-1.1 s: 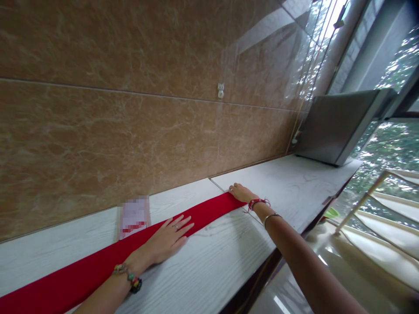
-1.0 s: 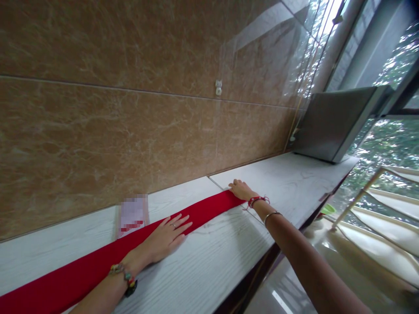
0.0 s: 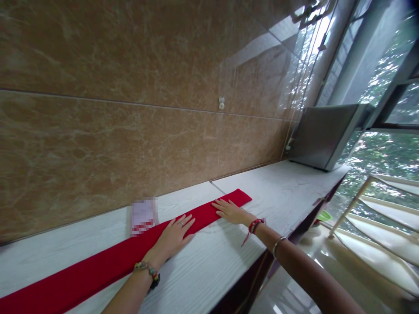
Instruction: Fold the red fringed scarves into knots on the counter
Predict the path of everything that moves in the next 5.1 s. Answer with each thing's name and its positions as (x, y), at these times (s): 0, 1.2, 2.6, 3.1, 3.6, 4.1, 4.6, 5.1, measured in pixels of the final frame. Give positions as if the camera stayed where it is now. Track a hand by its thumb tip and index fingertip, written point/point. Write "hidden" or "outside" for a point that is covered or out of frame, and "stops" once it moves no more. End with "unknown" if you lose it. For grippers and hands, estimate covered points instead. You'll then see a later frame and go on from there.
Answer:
red fringed scarf folded into a long strip: (136, 248) (139, 244) (115, 272) (112, 273) (131, 262) (110, 278) stops
left hand: (194, 233)/(196, 219) (187, 229)/(193, 220) outside/(34, 306) outside unknown
right hand: (218, 214)/(213, 206) (252, 196)/(245, 195) (132, 276)/(125, 256) outside/(78, 303) unknown

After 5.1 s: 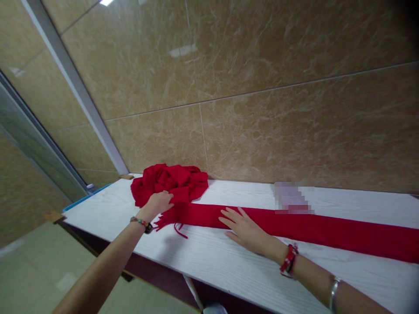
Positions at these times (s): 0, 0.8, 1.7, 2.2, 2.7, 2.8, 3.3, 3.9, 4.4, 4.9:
left hand: (175, 207)/(175, 202) (181, 223)/(187, 206) (176, 217)/(181, 212) (182, 214)/(180, 212) (172, 217)/(171, 206) (172, 218)/(170, 212) (163, 215)/(165, 217) (183, 218)/(188, 209) (184, 218)/(190, 212) (181, 221)/(185, 217)
right hand: (225, 234)/(218, 220) (205, 234)/(199, 223) (206, 234)/(199, 223) (211, 226)/(201, 221) (211, 227)/(200, 221) (211, 227)/(201, 221) (212, 227)/(201, 221) (212, 227)/(200, 223) (211, 225)/(204, 219) (211, 222)/(207, 221)

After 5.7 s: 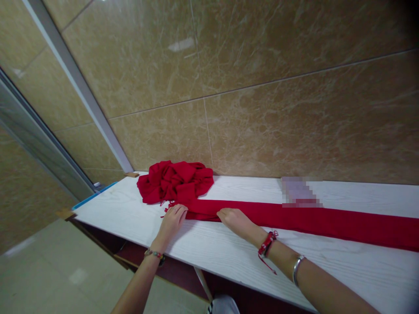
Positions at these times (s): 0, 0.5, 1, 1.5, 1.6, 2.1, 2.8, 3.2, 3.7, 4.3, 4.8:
left hand: (185, 212)/(188, 211) (185, 213)/(188, 212) (185, 217)/(189, 216) (194, 220)/(199, 215) (194, 218)/(199, 216) (191, 212)/(199, 211) (188, 212)/(192, 212) (187, 214)/(189, 217) (188, 212)/(195, 203) (197, 216)/(200, 204) (196, 213)/(199, 203)
right hand: (223, 218)/(220, 219) (221, 219)/(220, 220) (221, 219)/(221, 222) (220, 221)/(218, 222) (220, 222)/(218, 222) (219, 218)/(218, 220) (220, 220)/(217, 220) (220, 224)/(217, 224) (219, 225)/(213, 224) (214, 218)/(211, 204) (254, 224)/(250, 208)

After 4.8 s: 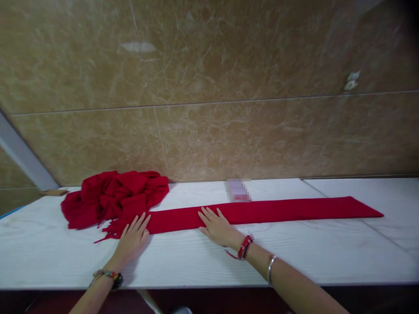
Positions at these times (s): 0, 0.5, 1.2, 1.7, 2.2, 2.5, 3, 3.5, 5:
left hand: (145, 230)/(150, 217) (198, 215)/(198, 204) (223, 223)/(225, 208) (219, 218)/(221, 217) (214, 218)/(220, 222) (212, 215)/(219, 218) (207, 223)/(219, 221) (246, 223)/(248, 212) (276, 210)/(276, 201)
right hand: (200, 228)/(199, 213) (225, 230)/(224, 214) (256, 221)/(252, 207) (249, 220)/(240, 215) (247, 223)/(242, 222) (246, 219)/(244, 219) (248, 221)/(246, 224) (271, 226)/(266, 209) (334, 204)/(327, 196)

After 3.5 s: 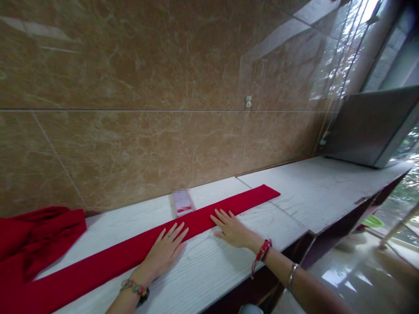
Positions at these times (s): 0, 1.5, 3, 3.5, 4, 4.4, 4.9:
left hand: (187, 244)/(191, 229) (217, 217)/(217, 207) (236, 210)/(236, 208) stops
right hand: (211, 236)/(207, 219) (256, 197)/(252, 192) (264, 197)/(259, 199) (265, 194)/(261, 195) (266, 195)/(263, 198) (254, 201)/(253, 202) (254, 200)/(253, 202)

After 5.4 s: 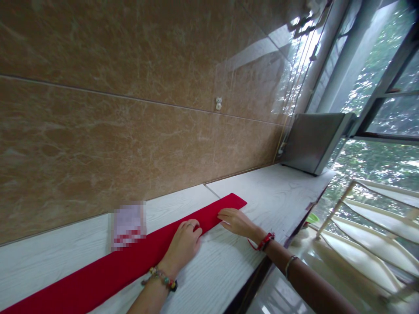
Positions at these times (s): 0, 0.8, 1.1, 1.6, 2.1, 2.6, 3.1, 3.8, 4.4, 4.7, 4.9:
left hand: (199, 237)/(202, 237) (202, 240)/(207, 230) (202, 241)/(207, 230) (203, 241)/(206, 229) (203, 241)/(205, 232) (186, 234)/(185, 220) (188, 233)/(185, 221) outside outside unknown
right hand: (220, 221)/(215, 219) (244, 205)/(238, 201) (241, 206)/(238, 209) (243, 204)/(243, 207) (234, 204)/(231, 204) (225, 210)/(218, 206) (202, 222)/(197, 208) (202, 229)/(196, 218) outside outside outside

